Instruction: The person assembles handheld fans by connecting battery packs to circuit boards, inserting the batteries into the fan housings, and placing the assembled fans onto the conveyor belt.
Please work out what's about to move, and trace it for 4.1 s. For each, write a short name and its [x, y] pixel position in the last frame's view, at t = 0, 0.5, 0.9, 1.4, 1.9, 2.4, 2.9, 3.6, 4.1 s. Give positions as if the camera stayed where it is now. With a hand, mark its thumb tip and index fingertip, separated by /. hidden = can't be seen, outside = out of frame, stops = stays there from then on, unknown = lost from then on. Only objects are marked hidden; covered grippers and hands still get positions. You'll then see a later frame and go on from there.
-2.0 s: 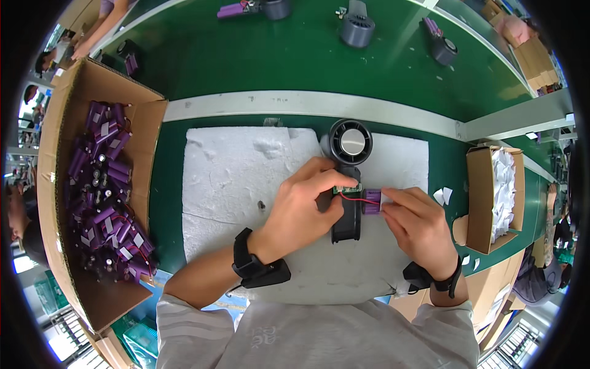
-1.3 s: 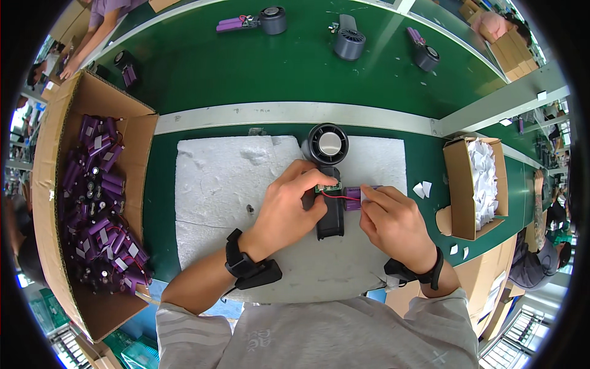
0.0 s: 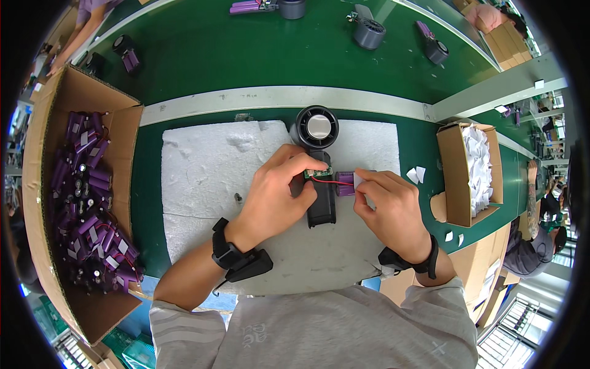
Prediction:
purple battery pack: [354, 184] [356, 183] [355, 184] [360, 181] [363, 180] [363, 180] [363, 180] [360, 219] [357, 226]
black handheld fan housing: [368, 29] [368, 29] [368, 29] [368, 29] [368, 29] [401, 50] [418, 155] stops
right hand: [363, 194]/[364, 191] [368, 191]/[369, 188] [459, 148]/[459, 145] [371, 179]/[377, 172] [467, 122]/[474, 113] [401, 53]/[413, 45] [428, 176]/[439, 152] [362, 232]/[343, 181] [366, 254]/[341, 188]

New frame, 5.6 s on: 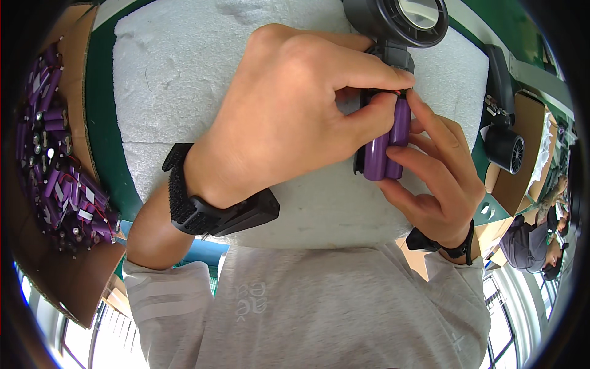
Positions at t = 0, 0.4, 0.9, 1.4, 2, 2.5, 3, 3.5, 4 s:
left hand: [359, 89]/[393, 76] [372, 92]/[402, 77] [377, 99]/[407, 80] [376, 115]/[408, 85] [377, 132]/[395, 90] [367, 119]/[397, 80] [375, 70]/[385, 22] [172, 59]/[152, 9] [117, 167]/[88, 152]
right hand: [383, 171]/[398, 144] [381, 173]/[406, 161] [376, 168]/[423, 166] [371, 164]/[403, 112] [375, 178]/[382, 108] [375, 162]/[379, 107] [461, 28]/outside [403, 97]/[405, 89] [396, 102]/[398, 98]

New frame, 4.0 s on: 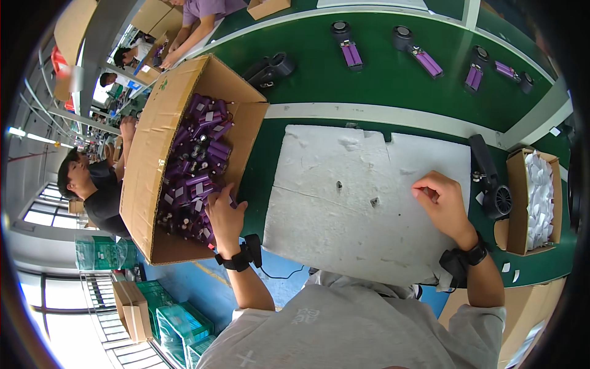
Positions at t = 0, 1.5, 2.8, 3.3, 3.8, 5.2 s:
purple battery pack: [221, 197] [238, 176] [426, 184] [431, 189] [448, 183] [438, 202]
black handheld fan housing: [269, 70] [269, 70] [324, 63] [327, 63] [419, 153] [415, 166]
left hand: [243, 206]/[228, 185] [244, 182]/[243, 172] [303, 80]/[309, 55] [307, 72]/[311, 60] [403, 179]/[404, 158] [401, 189]/[407, 159]
right hand: [417, 191]/[418, 189] [417, 192]/[417, 189] [412, 199]/[418, 184] [413, 198]/[418, 186] [423, 183]/[435, 177] [427, 196]/[432, 185]

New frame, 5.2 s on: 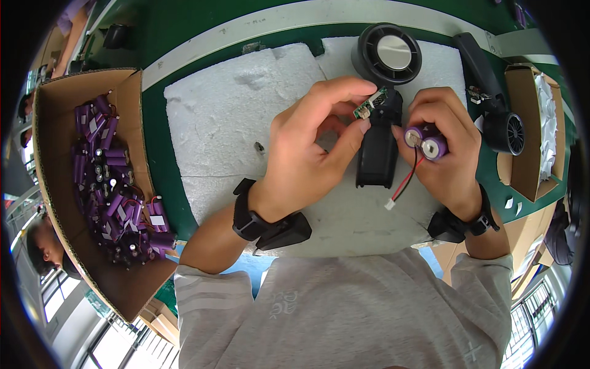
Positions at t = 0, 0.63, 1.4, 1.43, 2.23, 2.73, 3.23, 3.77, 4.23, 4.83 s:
purple battery pack: [426, 141] [422, 144] [427, 133] [427, 132] [426, 131] [428, 135] [429, 139] [427, 132] [424, 135] [416, 149]
black handheld fan housing: [385, 101] [384, 108] [381, 111] stops
left hand: [361, 128]/[362, 81] [370, 135]/[388, 90] [361, 134]/[361, 123] [361, 134]/[361, 124] [366, 139]/[361, 136] [368, 145]/[364, 108] [374, 147]/[366, 113] [365, 141]/[356, 139] [366, 147]/[358, 150] [370, 147]/[365, 113]
right hand: [404, 130]/[413, 116] [395, 138]/[398, 119] [397, 128]/[401, 114] [397, 128]/[401, 113] [396, 132]/[398, 115] [399, 134]/[401, 115] [395, 134]/[402, 111] [396, 132]/[402, 112] [396, 133]/[398, 113] [393, 138]/[394, 121]

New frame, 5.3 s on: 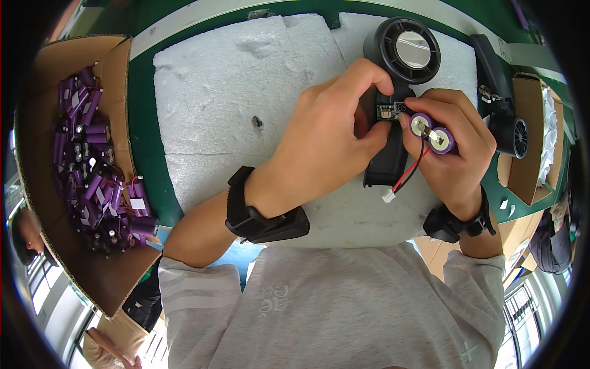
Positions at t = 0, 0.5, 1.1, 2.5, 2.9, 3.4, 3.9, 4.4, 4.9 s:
purple battery pack: [431, 134] [428, 133] [450, 106] [429, 144] [447, 129] [439, 143] [446, 134] [438, 141] [435, 143]
black handheld fan housing: [395, 98] [394, 98] [397, 99] [388, 87] stops
left hand: [379, 126]/[383, 86] [380, 127]/[382, 94] [375, 117]/[404, 109] [382, 119]/[400, 94] [391, 118]/[397, 95] [394, 122]/[402, 96] [392, 117]/[402, 94] [387, 116]/[401, 92] [381, 115]/[402, 93]
right hand: [405, 119]/[414, 102] [406, 122]/[414, 103] [423, 108]/[427, 86] [405, 138]/[406, 140] [415, 115]/[413, 116] [413, 119]/[406, 122] [410, 116]/[411, 109] [404, 122]/[404, 113] [404, 124]/[404, 117]

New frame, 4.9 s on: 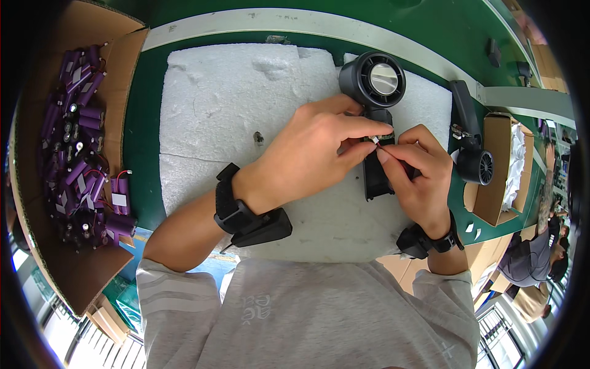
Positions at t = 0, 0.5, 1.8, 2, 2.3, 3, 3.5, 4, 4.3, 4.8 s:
black handheld fan housing: [377, 121] [377, 121] [376, 126] [378, 136] [378, 134] stops
black handheld fan housing: [457, 5] [457, 5] [457, 5] [457, 5] [457, 5] [457, 5] [457, 5] [466, 1] [446, 95] [464, 105]
left hand: [365, 145]/[386, 128] [360, 146]/[385, 128] [358, 145]/[385, 132] [359, 155]/[387, 142] [359, 156]/[386, 144] [358, 155]/[381, 146] [362, 152]/[385, 139] [362, 148]/[386, 136] [361, 148]/[387, 136] [357, 150]/[383, 136]
right hand: [384, 154]/[385, 148] [379, 157]/[380, 149] [375, 156]/[378, 149] [377, 161]/[384, 144] [379, 157]/[387, 128] [375, 157]/[382, 132] [476, 11]/outside [466, 24]/[473, 20] [446, 130]/[461, 108] [460, 129]/[479, 111]

